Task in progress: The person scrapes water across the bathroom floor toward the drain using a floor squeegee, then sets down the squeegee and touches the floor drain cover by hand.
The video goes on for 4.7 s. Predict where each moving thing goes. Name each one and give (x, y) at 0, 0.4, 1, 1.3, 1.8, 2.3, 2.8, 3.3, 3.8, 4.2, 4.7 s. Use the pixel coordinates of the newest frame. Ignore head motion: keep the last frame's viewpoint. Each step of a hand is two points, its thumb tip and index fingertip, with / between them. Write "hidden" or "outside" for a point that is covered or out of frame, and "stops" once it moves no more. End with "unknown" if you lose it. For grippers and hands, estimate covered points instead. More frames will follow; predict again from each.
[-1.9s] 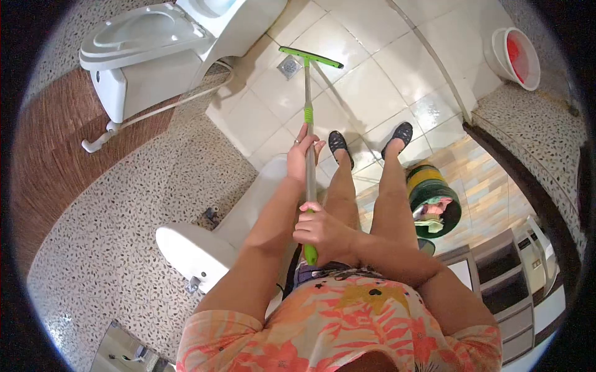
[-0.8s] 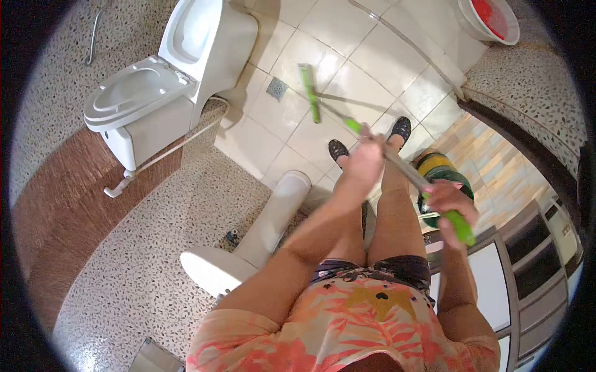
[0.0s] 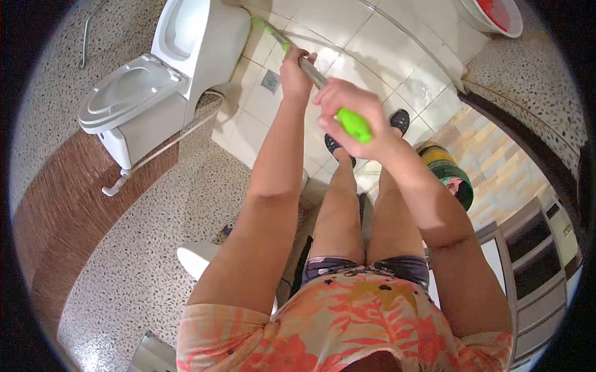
green floor squeegee: (293, 52) (289, 123) (260, 139) (295, 122) (346, 154) (363, 71) (284, 131) (349, 121) (301, 110) (264, 151) (261, 111)
left hand: (311, 60)/(311, 60) (313, 129)/(307, 125) (273, 139)/(275, 135) (310, 126)/(313, 122) (361, 166)/(361, 161) (382, 87)/(375, 84) (303, 137)/(299, 133) (383, 136)/(380, 121) (321, 111)/(319, 111) (274, 140)/(278, 140) (285, 102)/(284, 99)
right hand: (332, 119)/(339, 121) (327, 222)/(326, 217) (274, 186)/(279, 177) (336, 174)/(342, 170) (420, 217)/(415, 214) (462, 179)/(465, 179) (308, 228)/(312, 229) (463, 220)/(454, 214) (347, 155)/(349, 161) (274, 195)/(281, 194) (282, 152)/(287, 153)

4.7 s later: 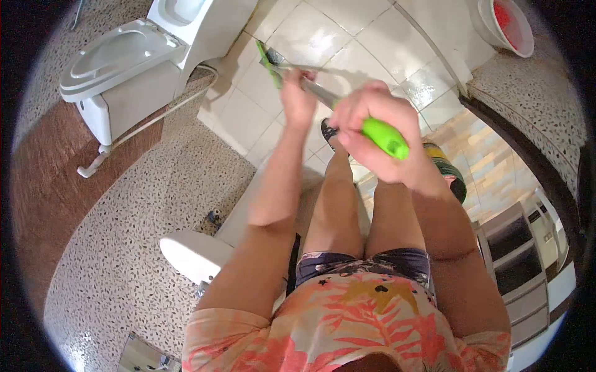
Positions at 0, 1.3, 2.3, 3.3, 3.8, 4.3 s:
green floor squeegee: (296, 80) (356, 71) (392, 102) (269, 128) (214, 113) (299, 90)
left hand: (310, 77)/(309, 74) (357, 78)/(353, 76) (404, 119)/(403, 108) (290, 136)/(285, 134) (242, 98)/(246, 100) (316, 104)/(314, 101)
right hand: (348, 128)/(358, 130) (438, 134)/(439, 136) (509, 189)/(498, 189) (236, 260)/(237, 255) (188, 223)/(195, 223) (349, 171)/(355, 170)

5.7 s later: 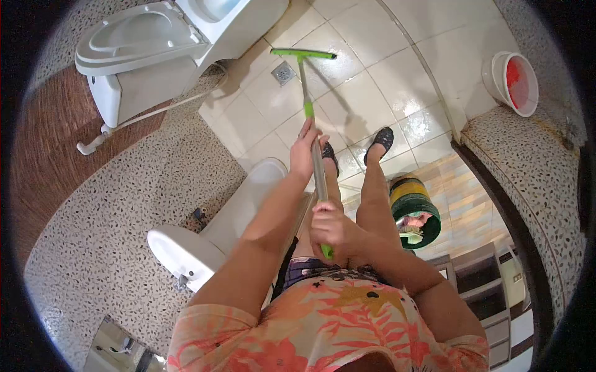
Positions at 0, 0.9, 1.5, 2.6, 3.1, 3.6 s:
green floor squeegee: (311, 123) (329, 125) (327, 113) (338, 77) (321, 137) (392, 126)
left hand: (325, 137)/(320, 135) (351, 127)/(338, 127) (335, 124)/(331, 118) (346, 86)/(340, 85) (329, 139)/(325, 137) (398, 140)/(397, 134)
right hand: (318, 246)/(316, 237) (384, 188)/(391, 188) (368, 188)/(375, 186) (365, 184)/(375, 183) (352, 244)/(364, 239) (480, 211)/(482, 210)

